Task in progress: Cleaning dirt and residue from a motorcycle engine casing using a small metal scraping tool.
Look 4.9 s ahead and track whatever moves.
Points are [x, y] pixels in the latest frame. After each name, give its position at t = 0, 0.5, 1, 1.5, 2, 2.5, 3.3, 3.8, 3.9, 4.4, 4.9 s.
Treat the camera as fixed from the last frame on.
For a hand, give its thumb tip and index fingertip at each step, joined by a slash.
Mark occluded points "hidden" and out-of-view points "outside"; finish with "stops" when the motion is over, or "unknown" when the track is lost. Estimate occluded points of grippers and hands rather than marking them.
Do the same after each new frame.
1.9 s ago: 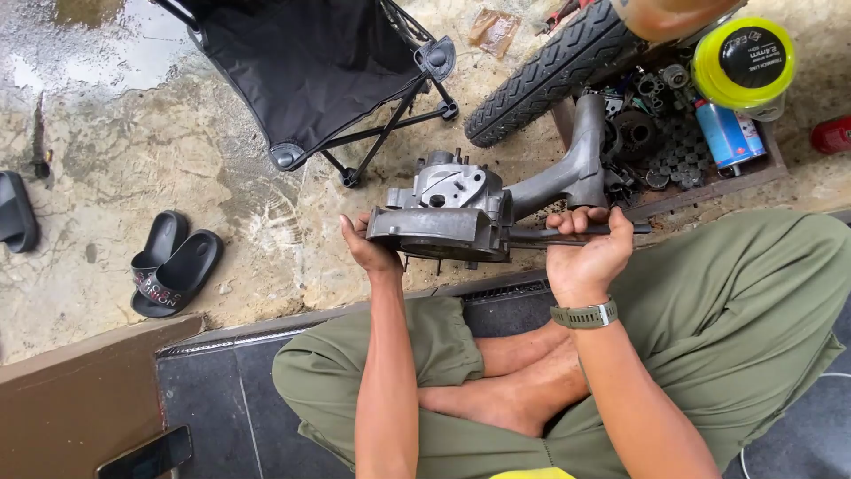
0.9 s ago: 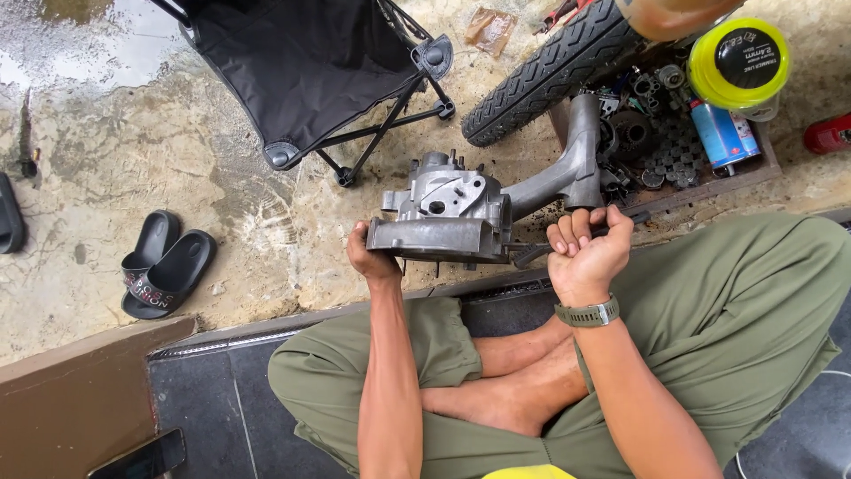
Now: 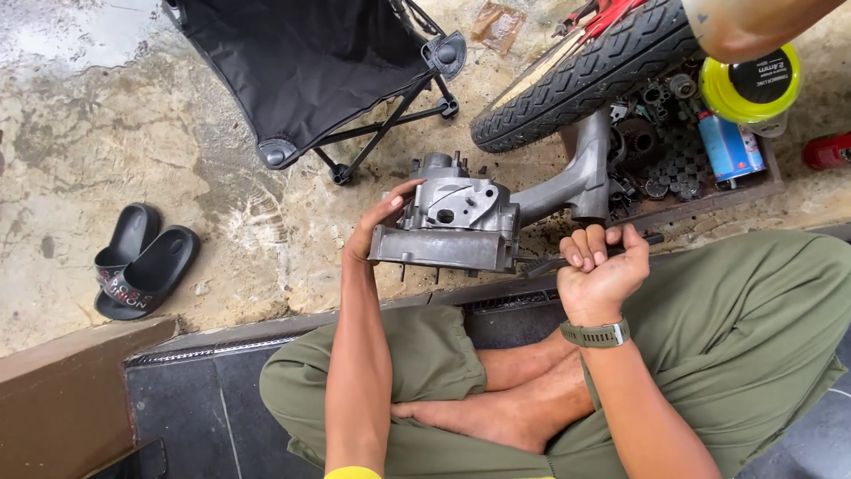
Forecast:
gray metal engine casing: [468, 218] [462, 230] [449, 228] [462, 230] [462, 234] [467, 241] [464, 243] [465, 242] [466, 243] [467, 255] [466, 252]
small black wire brush: [594, 253] [590, 259] [566, 240] [573, 231] [606, 220] [587, 227] [582, 234] [541, 258] [554, 249] [538, 276] [549, 275]
left hand: [396, 198]/[422, 172] [398, 228]/[420, 196] [390, 222]/[404, 198] [384, 212]/[407, 194] [371, 235]/[399, 212] [403, 241]/[419, 220] [391, 250]/[419, 233] [405, 251]/[431, 252] [401, 256]/[428, 258] [460, 270]/[459, 255] [424, 254]/[436, 251]
right hand: [627, 227]/[615, 241] [615, 231]/[610, 250] [594, 209]/[592, 224] [598, 205]/[595, 214] [631, 206]/[620, 223] [618, 223]/[588, 219] [605, 230]/[592, 231] [561, 238]/[549, 248] [574, 232]/[567, 239] [551, 279]/[561, 278] [556, 289]/[546, 280]

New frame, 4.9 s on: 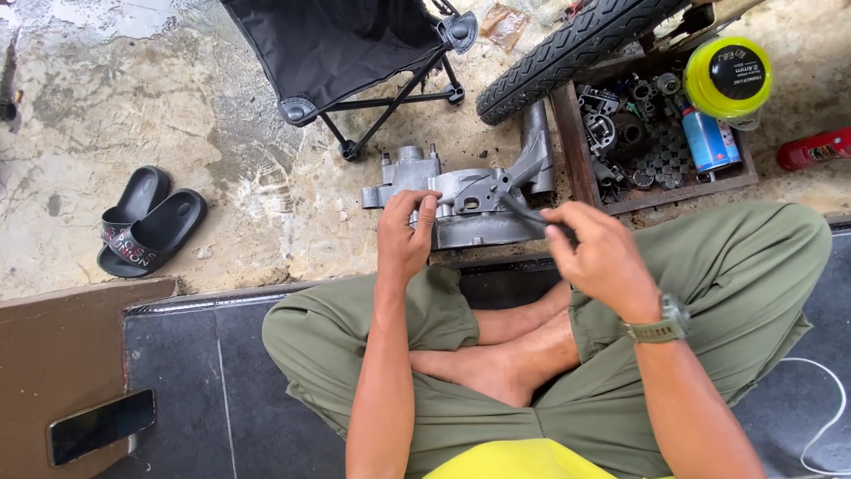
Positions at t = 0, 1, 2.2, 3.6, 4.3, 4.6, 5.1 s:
small black wire brush: [543, 220] [536, 236] [544, 221] [551, 229] [553, 231] [557, 226] [557, 219]
right hand: [548, 232]/[540, 224] [538, 237]/[543, 248] [556, 224]/[557, 236] [563, 229]/[567, 240] [558, 230]/[563, 240] [562, 224]/[568, 235] [564, 221]/[574, 236]

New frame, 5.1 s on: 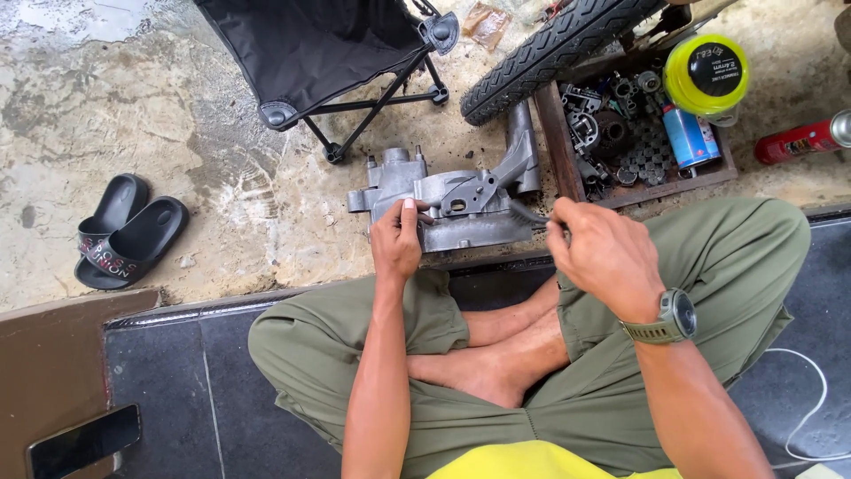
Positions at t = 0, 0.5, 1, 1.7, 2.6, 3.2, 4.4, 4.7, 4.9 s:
small black wire brush: [545, 220] [538, 233] [546, 232] [546, 247] [553, 239] [549, 239] [561, 233] [577, 229] [542, 235]
right hand: [552, 222]/[563, 236] [542, 235]/[550, 245] [553, 235]/[555, 243] [542, 250]/[543, 258] [537, 240]/[545, 249] [524, 240]/[539, 245] [534, 234]/[544, 238] [548, 228]/[558, 232] [510, 237]/[519, 244]

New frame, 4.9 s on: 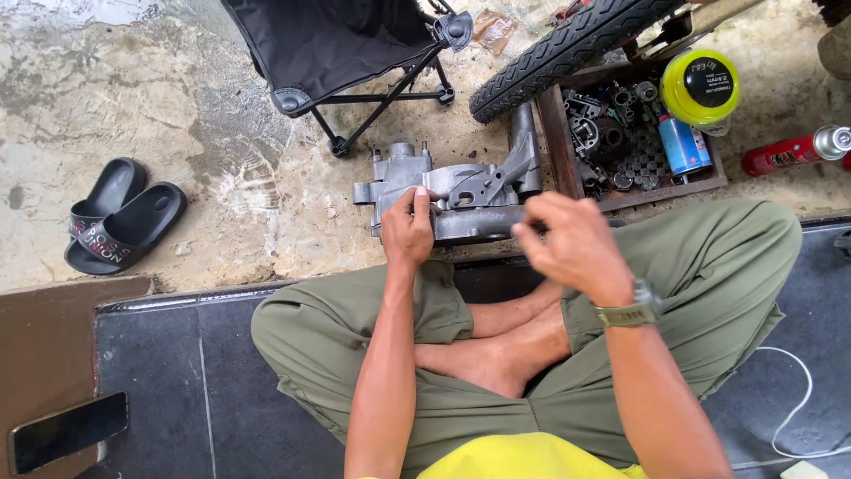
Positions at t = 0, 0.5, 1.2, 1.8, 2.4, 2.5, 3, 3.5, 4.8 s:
gray metal engine casing: [461, 194] [460, 193] [457, 194] [453, 195] [450, 196] [449, 196] [448, 195] [432, 197] [419, 201]
small black wire brush: [548, 226] [545, 212] [522, 206] [531, 185] [507, 198] [514, 190] [490, 181] [465, 181] [428, 181]
left hand: [422, 188]/[440, 199] [420, 188]/[439, 199] [420, 190]/[437, 201] [387, 180]/[428, 188] [365, 182]/[409, 181] [365, 181]/[409, 181] [356, 184]/[402, 180] [343, 185]/[387, 178] [307, 204]/[336, 185]
right hand: [517, 227]/[525, 235] [526, 207]/[539, 212] [494, 220]/[501, 217] [503, 200]/[510, 195] [472, 213]/[480, 217] [476, 204]/[483, 205] [454, 195]/[463, 190] [427, 203]/[435, 194] [408, 200]/[413, 203]

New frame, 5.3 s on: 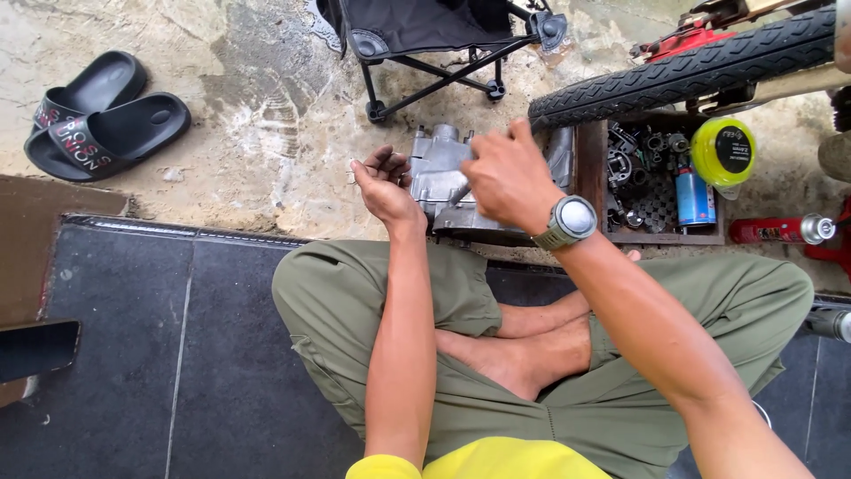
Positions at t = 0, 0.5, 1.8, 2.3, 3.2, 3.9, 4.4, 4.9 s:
small black wire brush: [495, 162] [504, 171] [480, 164] [494, 176] [504, 181] [510, 164] [526, 156] [514, 182]
left hand: [355, 161]/[389, 149] [381, 154]/[411, 154] [384, 176]/[422, 169] [386, 173]/[424, 167] [388, 170]/[427, 166] [388, 170]/[427, 167] [426, 158]/[457, 171] [435, 166]/[464, 184]
right hand: [472, 181]/[477, 179] [475, 197]/[483, 193] [464, 191]/[473, 190] [475, 200]/[480, 203] [488, 208]/[492, 201] [496, 183]/[503, 181] [506, 188]/[506, 184] [491, 214]/[494, 218]

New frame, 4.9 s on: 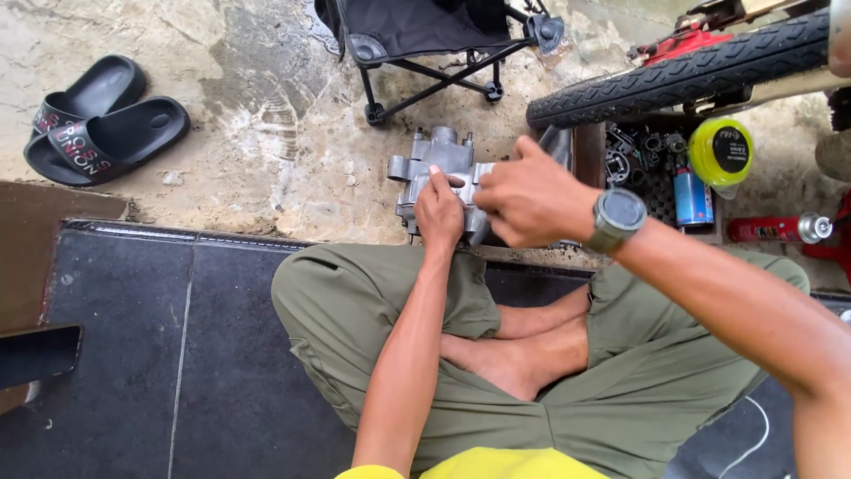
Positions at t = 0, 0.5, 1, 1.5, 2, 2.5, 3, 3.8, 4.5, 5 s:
gray metal engine casing: [473, 190] [475, 188] [478, 189] [496, 186] [513, 183] [521, 178] stops
small black wire brush: [512, 184] [531, 160] [528, 167] [583, 152] [584, 174] [563, 180] [571, 172] [558, 179] [569, 175] [574, 178]
left hand: [433, 168]/[463, 186] [434, 169]/[464, 185] [428, 171]/[463, 186] [426, 169]/[460, 183] [472, 172]/[491, 167] [493, 167]/[498, 155] stops
right hand: [490, 216]/[493, 219] [502, 200]/[506, 199] [498, 203]/[496, 201] [552, 161]/[561, 157] [585, 181]/[579, 172] [558, 180]/[552, 179] [573, 171]/[566, 172] [551, 183]/[551, 181] [572, 181]/[568, 182] [575, 177]/[574, 176]

